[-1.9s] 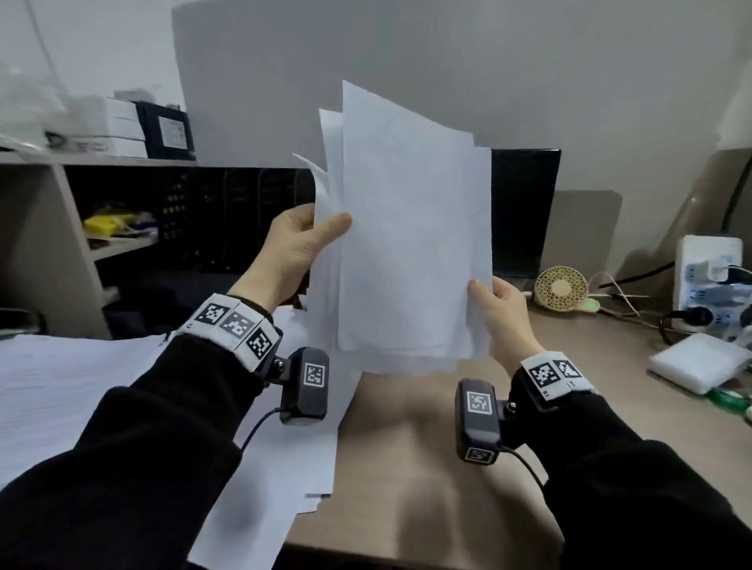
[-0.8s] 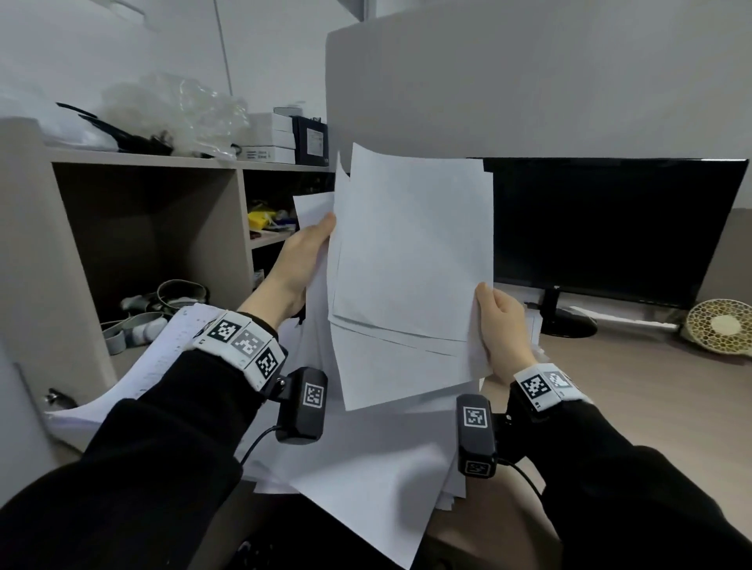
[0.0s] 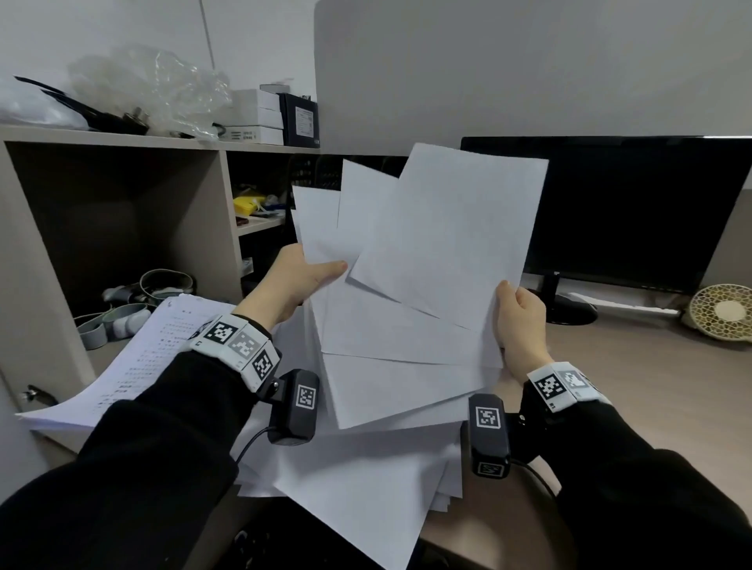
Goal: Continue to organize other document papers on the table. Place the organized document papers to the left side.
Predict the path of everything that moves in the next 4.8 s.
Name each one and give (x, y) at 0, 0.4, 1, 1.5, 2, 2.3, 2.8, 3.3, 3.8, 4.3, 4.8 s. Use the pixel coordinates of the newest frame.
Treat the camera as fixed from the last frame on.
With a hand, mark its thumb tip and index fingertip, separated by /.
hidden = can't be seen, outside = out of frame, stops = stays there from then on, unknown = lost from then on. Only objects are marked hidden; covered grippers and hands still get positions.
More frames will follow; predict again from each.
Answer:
stack of blank white papers: (414, 288) (388, 342) (402, 391) (394, 415) (393, 428) (391, 436) (393, 438) (407, 442) (419, 366) (480, 210) (421, 396)
pile of loose blank white sheets: (358, 470) (358, 470) (358, 470) (358, 470) (292, 513) (291, 529) (298, 549) (328, 553) hidden hidden hidden
left hand: (345, 267)/(341, 250) (322, 325)/(337, 300) (339, 372)/(320, 358) (317, 379)/(319, 378) (317, 386)/(294, 377) (324, 395)/(310, 373) (335, 385)/(311, 344) (355, 379)/(349, 383) (360, 300)/(374, 274) (413, 221)/(417, 195) (355, 359)/(349, 358)
right hand: (507, 284)/(517, 309) (474, 350)/(476, 357) (452, 364)/(470, 375) (439, 371)/(458, 376) (450, 389)/(465, 378) (460, 396)/(463, 386) (469, 407)/(468, 389) (486, 405)/(491, 387) (479, 350)/(491, 364) (559, 226)/(560, 217) (483, 366)/(492, 363)

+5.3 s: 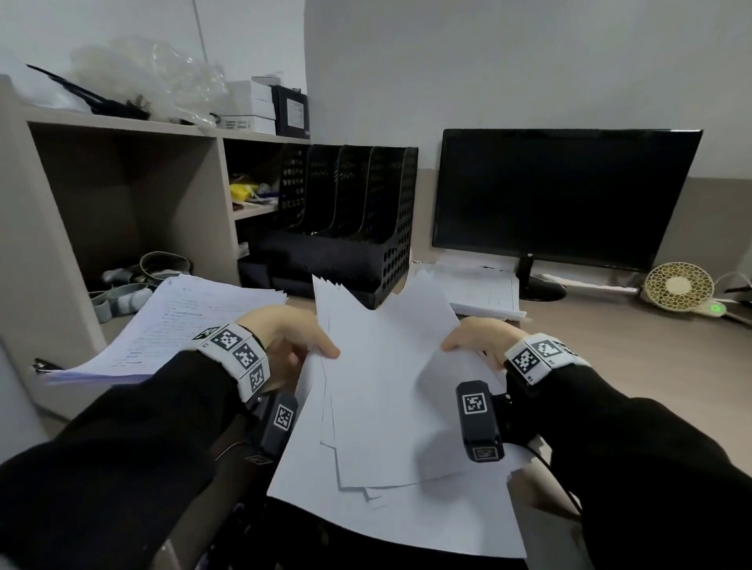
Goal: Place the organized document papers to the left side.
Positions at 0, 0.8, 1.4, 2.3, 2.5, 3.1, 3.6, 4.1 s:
stack of blank white papers: (394, 382) (388, 281) (457, 235) (464, 233) (466, 210) (469, 252) (457, 171) (456, 247)
left hand: (329, 359)/(326, 357) (327, 281)/(326, 264) (415, 209)/(410, 192) (407, 238)/(406, 227) (404, 213)/(403, 206) (434, 237)/(410, 221) (414, 202)/(402, 188) (385, 229)/(380, 206)
right hand: (452, 347)/(462, 353) (449, 250)/(446, 230) (506, 231)/(539, 204) (502, 257)/(510, 249) (510, 230)/(518, 223) (519, 249)/(521, 239) (529, 241)/(533, 239) (526, 236)/(535, 236)

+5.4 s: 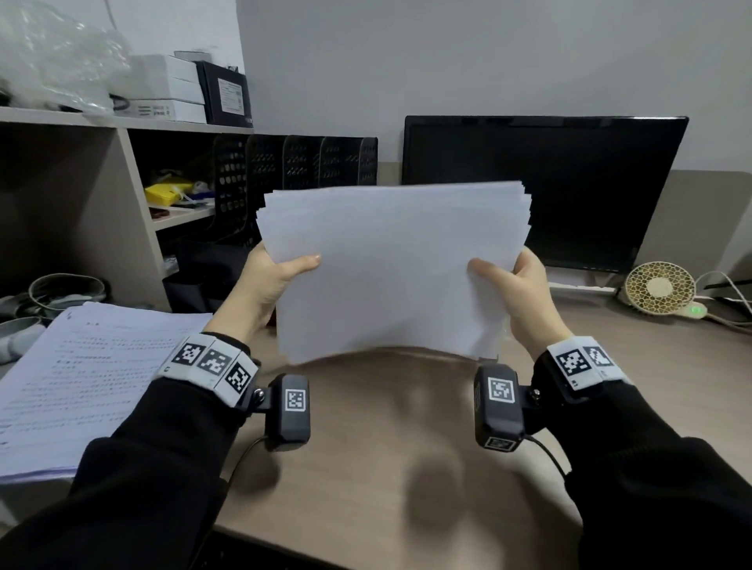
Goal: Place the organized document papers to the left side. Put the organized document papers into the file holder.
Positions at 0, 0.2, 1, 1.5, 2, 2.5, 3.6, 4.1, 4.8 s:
stack of blank white papers: (394, 270) (392, 287) (389, 295) (388, 292) (388, 295) (391, 269) (349, 184) (293, 149) (310, 134)
left hand: (321, 260)/(311, 239) (319, 280)/(317, 260) (314, 270)/(305, 250) (311, 244)/(301, 234) (293, 207)/(288, 227) (302, 184)/(276, 188) (278, 207)/(296, 205) (279, 170)/(274, 146) (292, 153)/(292, 142)
right hand: (475, 265)/(478, 249) (473, 284)/(475, 267) (469, 273)/(482, 256) (469, 263)/(476, 244) (459, 292)/(465, 275) (472, 270)/(477, 255) (410, 257)/(418, 245) (365, 232)/(360, 223) (375, 204)/(371, 198)

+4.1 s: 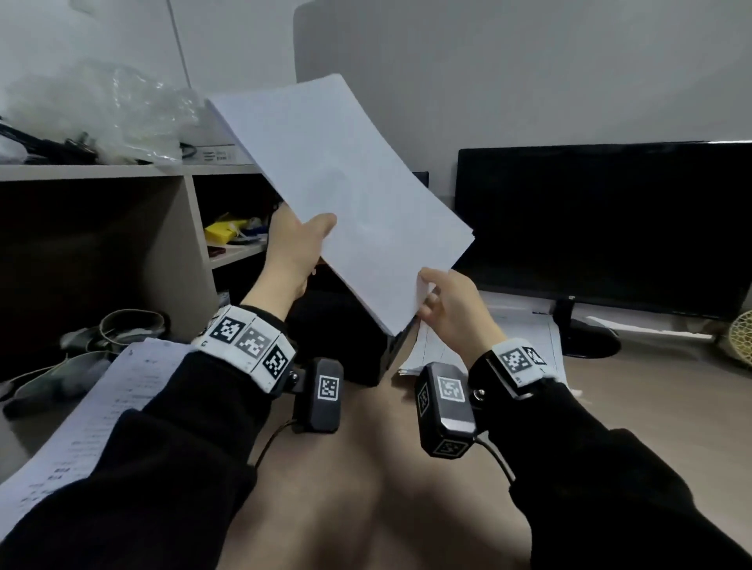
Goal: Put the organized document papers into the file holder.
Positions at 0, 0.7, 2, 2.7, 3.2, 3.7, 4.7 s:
stack of blank white papers: (347, 194) (362, 175) (371, 238) stops
stack of printed table forms: (499, 341) (499, 341) (499, 341) (492, 345) (500, 366) (519, 300) (517, 262)
left hand: (331, 214)/(327, 191) (344, 193)/(344, 182) (424, 242)/(426, 238) (432, 351)/(419, 349) (429, 373)/(425, 367) (445, 352)/(464, 320) (476, 269)/(464, 254)
right hand: (418, 275)/(412, 265) (429, 244)/(423, 236) (543, 298)/(542, 299) (540, 370)/(548, 368) (542, 381)/(546, 377) (563, 332)/(556, 311) (553, 286)/(544, 275)

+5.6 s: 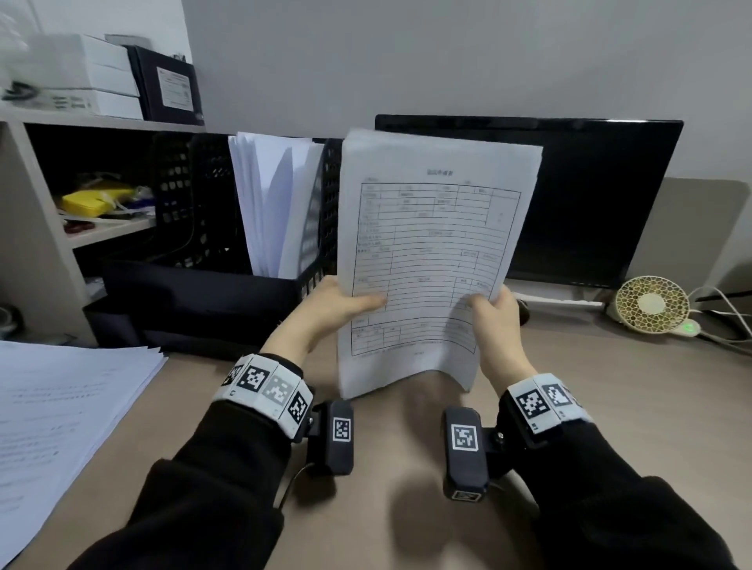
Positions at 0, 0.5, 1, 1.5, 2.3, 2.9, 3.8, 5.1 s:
stack of printed table forms: (425, 259) (401, 233) (397, 263) (245, 196) (80, 138) (166, 110) (173, 116) (231, 149)
left hand: (396, 296)/(388, 274) (352, 227)/(353, 215) (351, 269)/(355, 254) (188, 202)/(186, 184) (46, 158)/(62, 176) (130, 128)/(143, 140) (119, 112)/(123, 133) (221, 179)/(230, 188)
right hand: (474, 293)/(463, 277) (456, 255)/(447, 242) (447, 286)/(438, 270) (334, 227)/(336, 215) (285, 275)/(282, 268) (323, 262)/(318, 255) (317, 267)/(312, 260) (315, 275)/(306, 269)

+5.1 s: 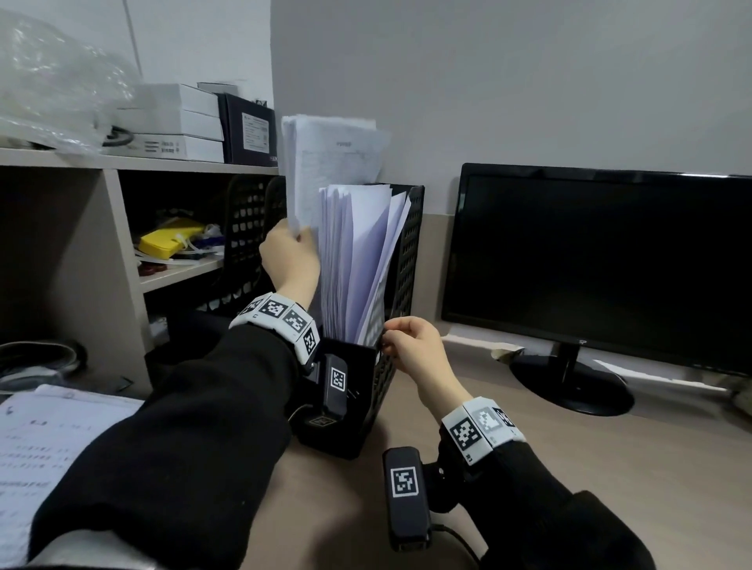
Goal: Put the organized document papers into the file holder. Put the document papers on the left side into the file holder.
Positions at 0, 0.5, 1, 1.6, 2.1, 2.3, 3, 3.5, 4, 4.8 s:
stack of printed table forms: (315, 200) (305, 250) (302, 281) stops
stack of printed text documents: (47, 452) (47, 452) (47, 452) (47, 452) outside outside (103, 392) (308, 350) (440, 346) (451, 336)
left hand: (299, 229)/(306, 238) (296, 265)/(300, 265) (277, 271)/(269, 250) (117, 333)/(110, 341) outside outside outside (208, 365)/(189, 319) (412, 367)/(379, 326) (382, 315)/(363, 298)
right hand: (389, 337)/(379, 329) (390, 343)/(383, 334) (389, 348)/(384, 339) (246, 439)/(234, 451) outside outside (167, 529)/(192, 492) (422, 409)/(411, 393) (486, 406)/(482, 377) (518, 364)/(517, 352)

